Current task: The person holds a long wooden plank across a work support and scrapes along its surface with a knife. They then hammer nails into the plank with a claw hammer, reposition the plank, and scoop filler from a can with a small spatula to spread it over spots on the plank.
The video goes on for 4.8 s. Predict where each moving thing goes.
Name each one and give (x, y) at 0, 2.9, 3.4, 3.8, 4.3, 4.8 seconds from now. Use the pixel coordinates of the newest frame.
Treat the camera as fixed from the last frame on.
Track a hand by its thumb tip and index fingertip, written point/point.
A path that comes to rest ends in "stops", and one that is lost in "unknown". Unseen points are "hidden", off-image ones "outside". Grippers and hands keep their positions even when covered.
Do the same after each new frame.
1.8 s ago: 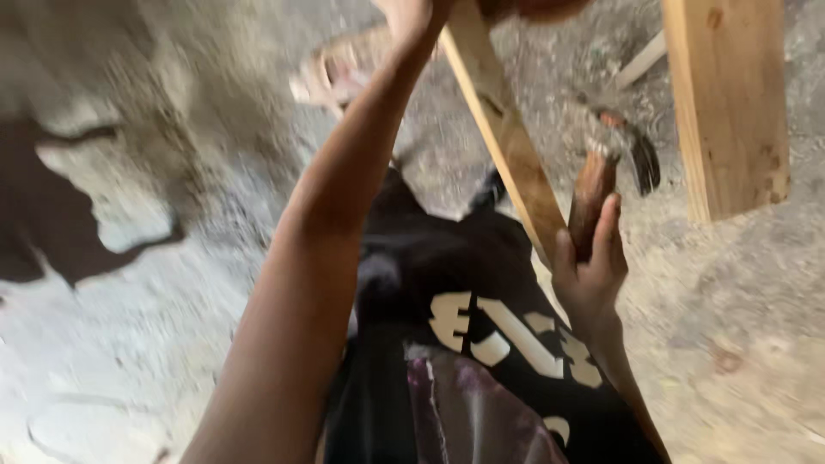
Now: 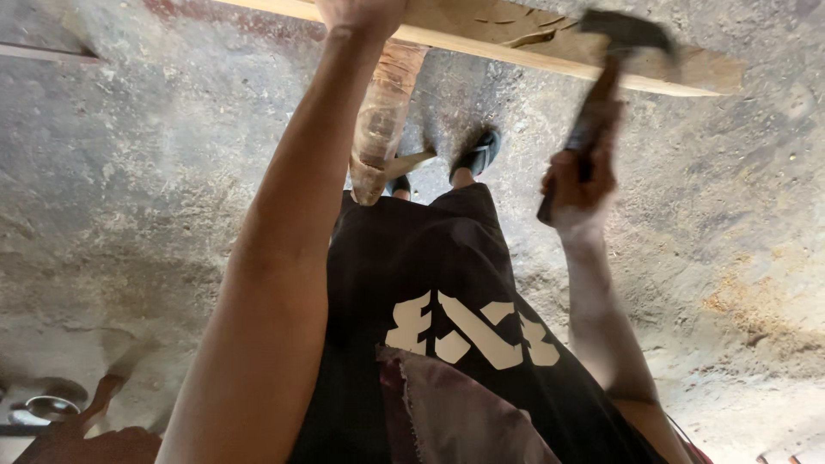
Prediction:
claw hammer with wooden handle: (598, 101) (559, 94) (604, 66) (641, 105) (634, 39) (608, 5)
right hand: (565, 155)/(612, 104) (540, 140)/(576, 108) (554, 124)/(619, 91) (600, 157)/(664, 109) (648, 106)/(665, 24) (636, 70)/outside

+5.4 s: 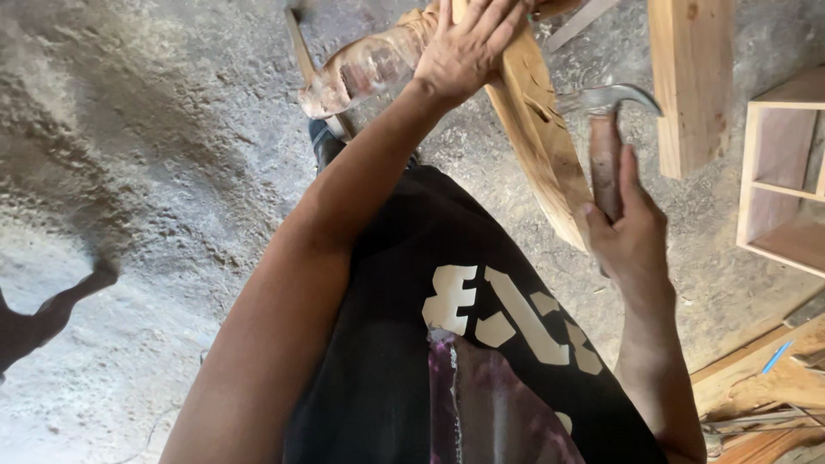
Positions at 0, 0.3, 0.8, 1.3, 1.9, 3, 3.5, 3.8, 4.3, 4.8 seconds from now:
claw hammer with wooden handle: (605, 152) (580, 150) (602, 169) (477, 130) (82, 350) outside outside outside hidden hidden
left hand: (498, 80)/outside (498, 76)/outside (430, 52)/(432, 33) (352, 148)/(334, 177) (149, 323)/(129, 290) outside outside outside outside outside
right hand: (580, 203)/(625, 142) (567, 202)/(602, 142) (570, 208)/(629, 165) (470, 188)/(498, 107) (153, 338)/(111, 336) outside outside outside outside outside

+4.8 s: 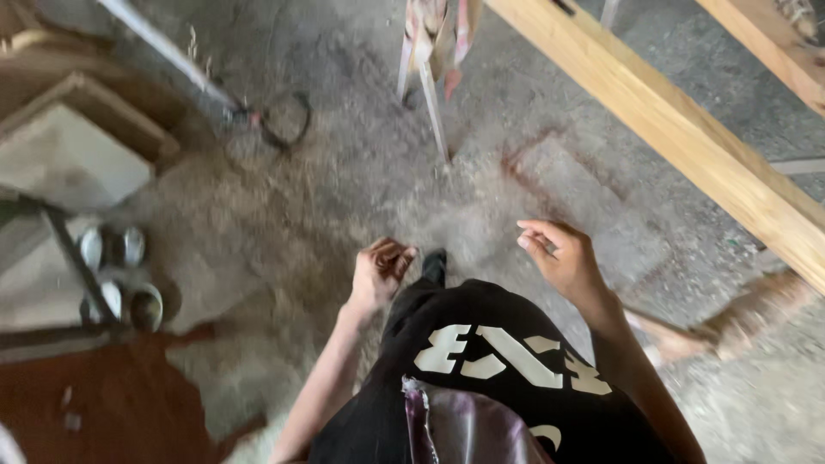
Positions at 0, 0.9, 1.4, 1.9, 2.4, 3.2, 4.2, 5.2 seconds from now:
small knife: (563, 6) (552, 4) outside outside outside outside outside outside
left hand: (414, 253)/(407, 257) (370, 21)/(369, 23) outside outside outside outside stops
right hand: (523, 243)/(522, 226) (548, 71)/(567, 49) (543, 71)/(547, 60) outside outside outside outside outside

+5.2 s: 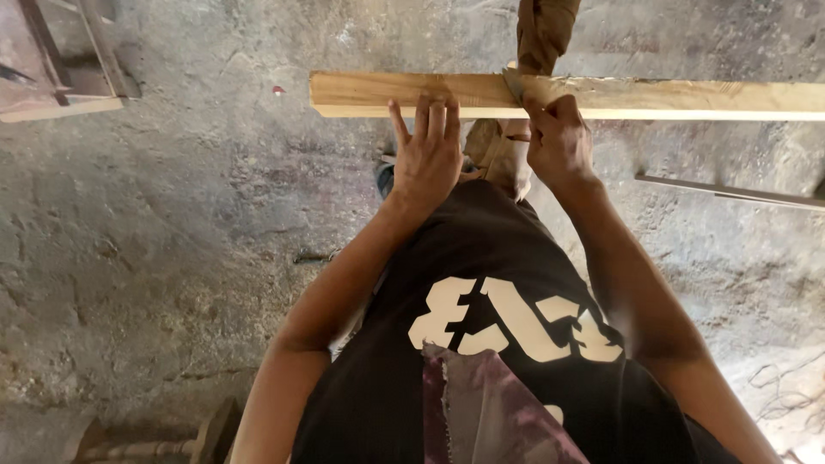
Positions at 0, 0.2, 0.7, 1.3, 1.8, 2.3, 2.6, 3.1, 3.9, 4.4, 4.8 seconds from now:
small knife: (523, 101) (539, 107) (539, 105) (543, 110) (553, 102) (565, 107) (556, 70) (529, 73) (507, 85) (547, 87) (518, 111)
left hand: (454, 143)/(449, 98) (456, 142)/(450, 98) (459, 140)/(452, 96) (460, 144)/(454, 101) (462, 140)/(455, 96) (463, 151)/(456, 103) (460, 150)/(457, 104) (460, 149)/(461, 102) (355, 138)/(336, 113) (348, 143)/(330, 118) (295, 152)/(284, 140)
right hand: (535, 121)/(525, 94) (554, 129)/(540, 103) (543, 125)/(534, 100) (552, 131)/(540, 103) (553, 120)/(545, 96) (553, 118)/(539, 97) (574, 87)/(555, 65) (535, 101)/(540, 89) (481, 110)/(473, 63) (527, 109)/(522, 82) (434, 109)/(413, 74)

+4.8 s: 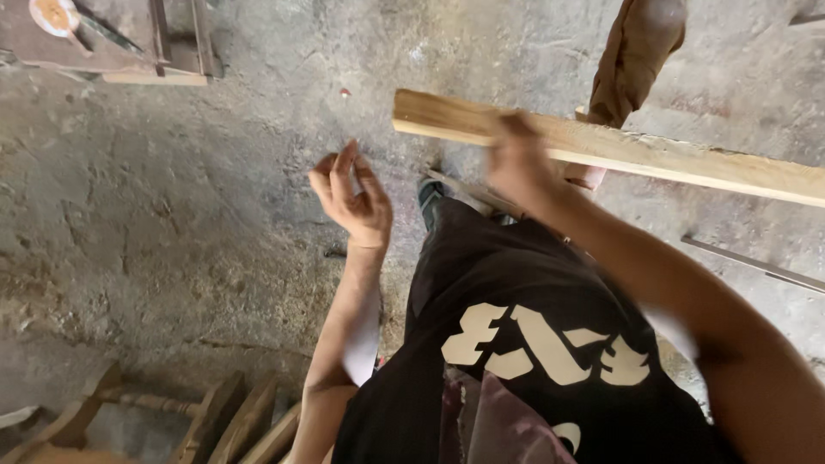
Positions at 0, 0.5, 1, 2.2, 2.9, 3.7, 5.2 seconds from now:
small knife: (574, 153) (535, 174) (498, 195) (608, 155) (700, 203) (685, 240) (676, 189)
left hand: (361, 156)/(354, 143) (364, 162)/(360, 146) (425, 170)/(423, 153) (496, 161)/(480, 121) (490, 175)/(474, 122) (491, 173)/(469, 117) (495, 168)/(469, 115)
right hand: (494, 138)/(482, 103) (493, 139)/(486, 104) (524, 208)/(501, 182) (619, 181)/(619, 162) (678, 219)/(709, 199) (688, 236)/(716, 227) (680, 206)/(682, 198)

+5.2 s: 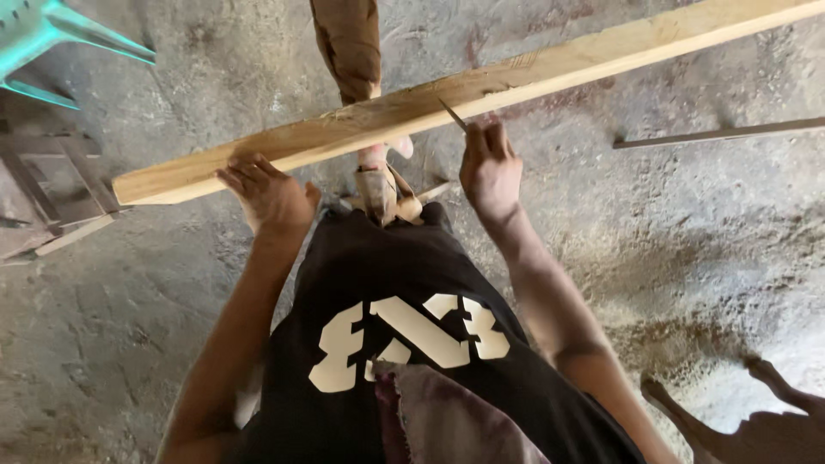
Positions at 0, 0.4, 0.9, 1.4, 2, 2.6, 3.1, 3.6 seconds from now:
small knife: (463, 125) (645, 91) (655, 58) (560, 75) (494, 84) (474, 168) (401, 153) (271, 206)
left hand: (310, 185)/(253, 153) (310, 187)/(256, 154) (311, 189)/(256, 155) (313, 190)/(253, 154) (303, 185)/(250, 144) (274, 177)/(266, 174) (255, 227)/(249, 220) (157, 290)/(159, 298)
right hand: (477, 138)/(473, 131) (642, 80)/(636, 68) (656, 56)/(653, 56) (568, 76)/(556, 84) (499, 107)/(497, 90) (481, 180)/(476, 177) (421, 166)/(404, 151) (290, 208)/(275, 202)

